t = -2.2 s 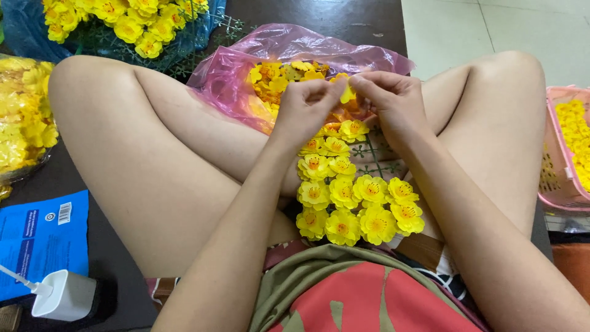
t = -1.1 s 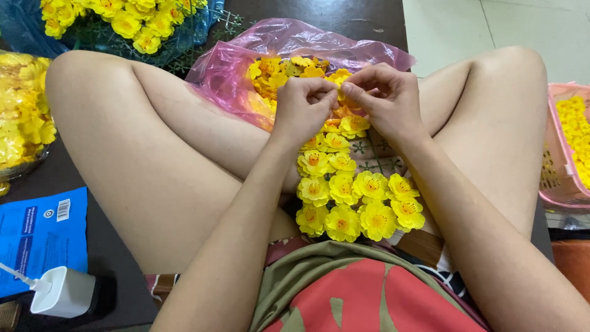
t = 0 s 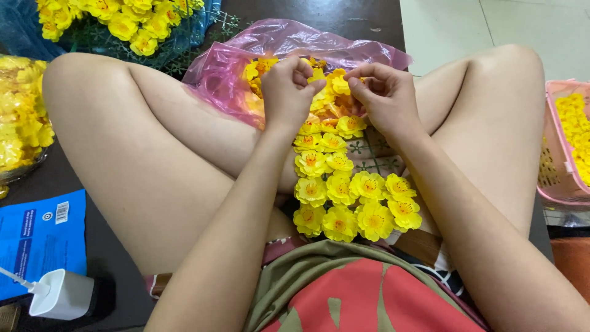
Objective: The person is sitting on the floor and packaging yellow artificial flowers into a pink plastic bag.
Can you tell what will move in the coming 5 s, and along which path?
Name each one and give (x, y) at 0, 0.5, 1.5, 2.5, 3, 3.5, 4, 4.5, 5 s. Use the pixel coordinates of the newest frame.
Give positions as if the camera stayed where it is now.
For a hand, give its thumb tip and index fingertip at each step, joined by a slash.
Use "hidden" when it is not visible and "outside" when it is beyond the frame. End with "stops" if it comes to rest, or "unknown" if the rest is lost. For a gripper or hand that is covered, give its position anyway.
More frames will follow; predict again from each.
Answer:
yellow artificial flower head: (340, 84) (328, 83) (333, 80) (338, 83) (337, 81) (335, 82) (335, 83) (328, 91) (326, 93)
left hand: (321, 85)/(311, 80) (332, 91)/(314, 78) (334, 89)/(324, 81) (325, 106)/(313, 102) (320, 117)/(310, 96) (312, 121)/(318, 106) (309, 116)/(303, 109) (313, 88)/(312, 84) (318, 81)/(322, 96)
right hand: (349, 82)/(347, 81) (335, 90)/(335, 90) (342, 83)/(341, 83) (352, 77)/(349, 74) (348, 80)/(348, 70) (341, 86)/(342, 83) (337, 87)/(339, 86) (332, 99)/(334, 94) (327, 99)/(332, 91)

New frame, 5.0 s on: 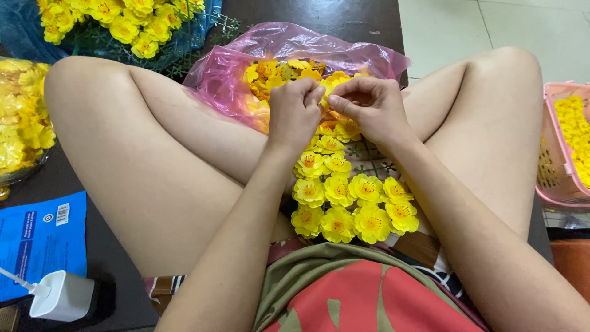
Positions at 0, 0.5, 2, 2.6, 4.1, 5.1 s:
yellow artificial flower head: (326, 96) (329, 90) (314, 94) (324, 97) (334, 83) (344, 90)
left hand: (318, 84)/(322, 98) (329, 90)/(325, 81) (306, 90)/(302, 85) (319, 92)/(317, 86) (330, 92)/(330, 73) (338, 99)/(340, 93)
right hand: (327, 101)/(332, 94) (333, 92)/(334, 84) (365, 117)/(362, 110) (330, 110)/(330, 94) (329, 96)/(339, 74) (340, 112)/(356, 78)

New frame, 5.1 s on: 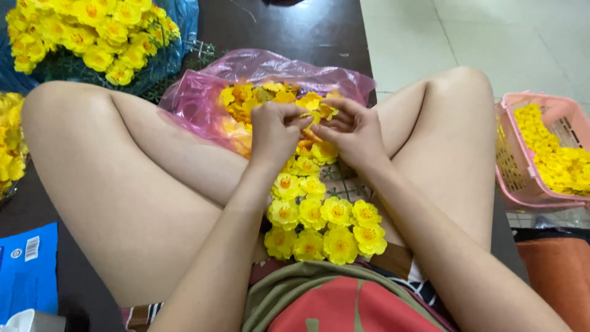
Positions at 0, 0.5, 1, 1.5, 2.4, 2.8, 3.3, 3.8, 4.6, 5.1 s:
left hand: (309, 120)/(310, 114) (299, 111)/(300, 102) (306, 117)/(306, 110) (304, 111)/(307, 108) (301, 123)/(313, 113) (298, 124)/(309, 116) (308, 119)/(309, 114) (304, 123)/(307, 120) (303, 120)/(312, 117) (305, 120)/(314, 118)
right hand: (311, 132)/(324, 99) (322, 116)/(326, 99) (312, 127)/(314, 117) (311, 126)/(315, 118) (312, 124)/(319, 122) (309, 130)/(317, 123) (315, 128)/(322, 122) (316, 127)/(321, 123) (313, 123)/(321, 120) (308, 126)/(326, 108)

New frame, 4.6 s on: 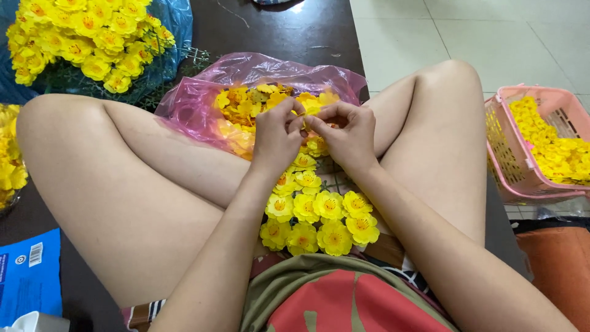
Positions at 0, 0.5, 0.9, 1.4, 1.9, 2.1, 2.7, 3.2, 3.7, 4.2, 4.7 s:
yellow artificial flower head: (305, 120) (311, 113) (311, 115) (358, 95) (350, 101) (349, 102) (332, 110) (324, 113) (304, 113) (297, 121) (297, 122)
left hand: (297, 120)/(305, 117) (299, 121)/(307, 119) (298, 123)/(300, 105) (239, 101)/(230, 92) (296, 125)/(309, 105) (305, 100)/(305, 105) (279, 106)/(276, 107) (281, 105)/(266, 113) (283, 101)/(281, 104) (289, 109)/(289, 113) (292, 112)/(295, 115)
right hand: (307, 123)/(314, 119) (302, 126)/(319, 108) (305, 126)/(310, 115) (343, 95)/(353, 82) (348, 98)/(347, 89) (346, 99)/(346, 91) (323, 110)/(326, 100) (316, 115)/(320, 104) (301, 123)/(301, 105) (300, 133)/(302, 120) (299, 130)/(304, 115)

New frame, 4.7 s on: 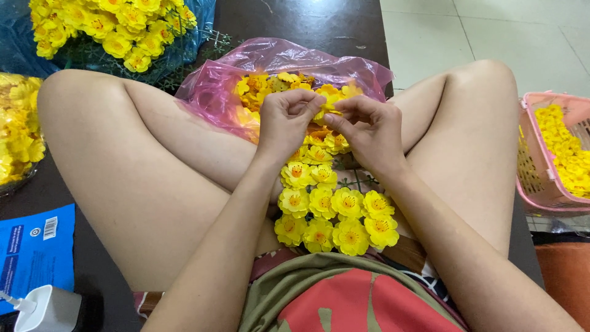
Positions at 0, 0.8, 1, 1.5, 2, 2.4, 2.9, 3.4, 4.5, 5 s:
yellow artificial flower head: (325, 110) (336, 106) (333, 103) (342, 104) (386, 99) (378, 107) (358, 122) (354, 120) (357, 123) (363, 119)
green plastic sprig with yellow flowers: (334, 200) (334, 200) (334, 200) (334, 200) (334, 200) (335, 197) (333, 190) (336, 191) (338, 191) (341, 189)
left hand: (320, 100)/(323, 103) (333, 102)/(337, 107) (326, 102)/(330, 106) (328, 97)/(333, 102) (353, 128)/(351, 125) (360, 143)/(352, 136) (349, 122)/(350, 115) (342, 118)/(350, 108) (342, 124)/(351, 117) (349, 121)/(353, 112)
right hand: (327, 118)/(334, 104) (333, 114)/(342, 111) (327, 113)/(345, 98) (337, 105)/(343, 96) (388, 95)/(395, 91) (375, 107)/(382, 101) (360, 126)/(364, 118) (358, 121)/(366, 114) (359, 126)/(366, 119) (363, 124)/(370, 120)

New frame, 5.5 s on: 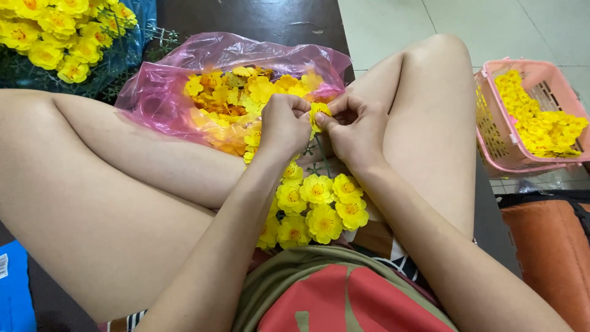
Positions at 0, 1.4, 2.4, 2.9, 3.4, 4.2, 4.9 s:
yellow artificial flower head: (319, 115) (328, 139) (328, 139) hidden hidden hidden hidden
yellow fabric petal piece: hidden hidden (292, 81) (288, 94) (283, 85) (279, 91) (267, 88)
left hand: (306, 118)/(309, 111) (198, 105)/(203, 62) (260, 73)/(256, 91) (290, 92)/(285, 90) (286, 99)/(279, 88) (270, 89)/(273, 92) (257, 88)/(258, 84)
right hand: (318, 117)/(327, 114) (277, 85)/(262, 76) (300, 97)/(296, 94) (291, 108)/(292, 103) (287, 105)/(287, 103) (287, 96)/(289, 89) (298, 91)/(296, 72)

